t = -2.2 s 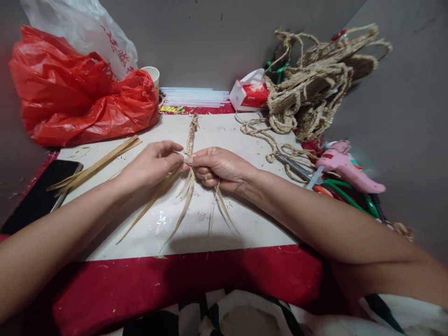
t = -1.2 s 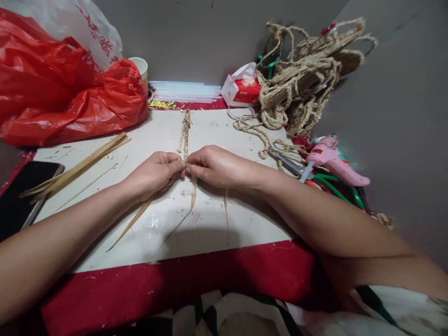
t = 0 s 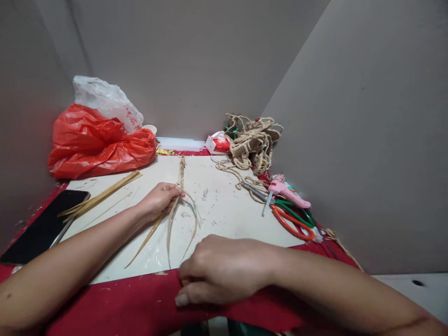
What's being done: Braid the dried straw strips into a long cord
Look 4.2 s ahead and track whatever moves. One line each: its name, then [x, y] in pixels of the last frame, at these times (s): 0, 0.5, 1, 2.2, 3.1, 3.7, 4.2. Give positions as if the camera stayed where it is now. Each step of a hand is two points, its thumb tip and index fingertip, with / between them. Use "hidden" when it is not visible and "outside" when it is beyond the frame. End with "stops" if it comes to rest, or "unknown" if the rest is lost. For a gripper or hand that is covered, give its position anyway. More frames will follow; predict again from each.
left hand: [186, 191]/[184, 197] [187, 191]/[184, 198] [183, 198]/[178, 206] [187, 195]/[186, 203] [190, 192]/[181, 201] [190, 193]/[184, 199] unknown
right hand: [179, 268]/[191, 270] [181, 188]/[186, 199] [184, 195]/[190, 201] [186, 198]/[189, 206] [187, 204]/[187, 211] [190, 184]/[191, 193] [186, 193]/[191, 201]

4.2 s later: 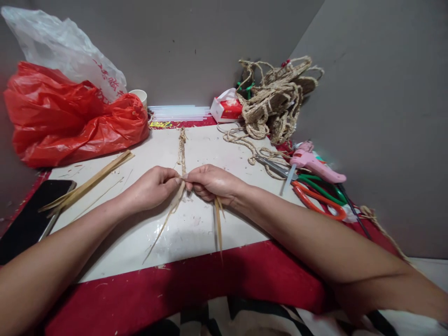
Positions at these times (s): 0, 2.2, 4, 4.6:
straw braid with loose ends: [183, 172] [184, 175] [180, 187] [182, 185]
right hand: [183, 176]/[190, 186] [182, 188]/[182, 201] [121, 159]/[124, 158] unknown

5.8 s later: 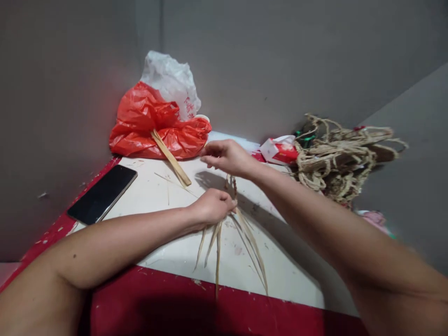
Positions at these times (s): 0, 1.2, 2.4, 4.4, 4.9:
straw braid with loose ends: [234, 205] [238, 185] [239, 189] [234, 196] [234, 196]
bundle of dried straw strips: [170, 157] [205, 252] [211, 258] [281, 240] [247, 286]
left hand: [239, 202]/[237, 213] [250, 208]/[241, 211] [241, 192]/[235, 203] [236, 197]/[232, 206] [239, 197]/[232, 206]
right hand: [203, 161]/[202, 161] [240, 231]/[237, 206] [233, 221]/[241, 222] unknown

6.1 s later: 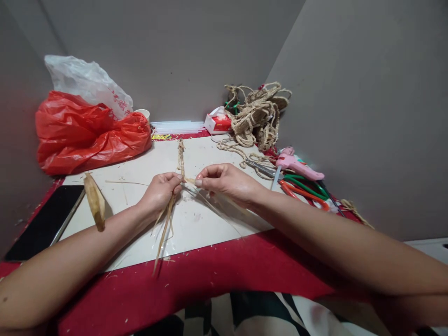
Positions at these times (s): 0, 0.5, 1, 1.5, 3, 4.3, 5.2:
single dried straw strip: [221, 195] [227, 210] [227, 217] hidden hidden hidden hidden
left hand: [185, 176]/[183, 184] [186, 177]/[182, 185] [186, 176]/[181, 187] [186, 175]/[182, 185] [189, 181]/[188, 186] [185, 208]/[188, 207] [190, 182]/[191, 194]
right hand: [193, 183]/[198, 185] [188, 185]/[193, 189] [190, 182]/[192, 185] [183, 182]/[180, 177] [188, 186]/[200, 193] [185, 184]/[186, 190] [187, 187]/[188, 196]

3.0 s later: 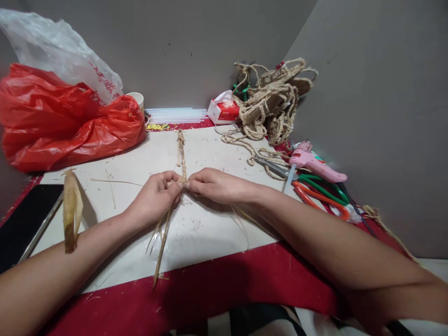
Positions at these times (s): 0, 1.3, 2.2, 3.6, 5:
left hand: [186, 183]/[185, 189] [182, 215]/[185, 212] [188, 184]/[188, 198] [183, 189]/[173, 201] [183, 184]/[182, 184]
right hand: [185, 189]/[199, 198] [181, 187]/[183, 195] [183, 190]/[185, 201] [185, 189]/[186, 196] [180, 183]/[186, 197]

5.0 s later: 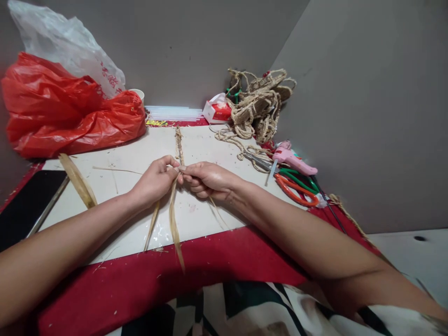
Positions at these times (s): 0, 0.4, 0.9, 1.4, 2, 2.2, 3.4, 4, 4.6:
left hand: [182, 171]/[181, 170] [179, 177]/[178, 184] [188, 200]/[188, 202] [187, 174]/[186, 183] [186, 172]/[184, 183] [186, 174]/[183, 183] [189, 174]/[186, 184] [185, 174]/[185, 186] [179, 177]/[174, 187]
right hand: [179, 170]/[184, 181] [182, 172]/[184, 183] [182, 176]/[188, 181] [186, 174]/[188, 179] [185, 177]/[185, 188] [187, 177]/[186, 188] [175, 215]/[183, 219] [179, 172]/[186, 186] [182, 179]/[184, 186]

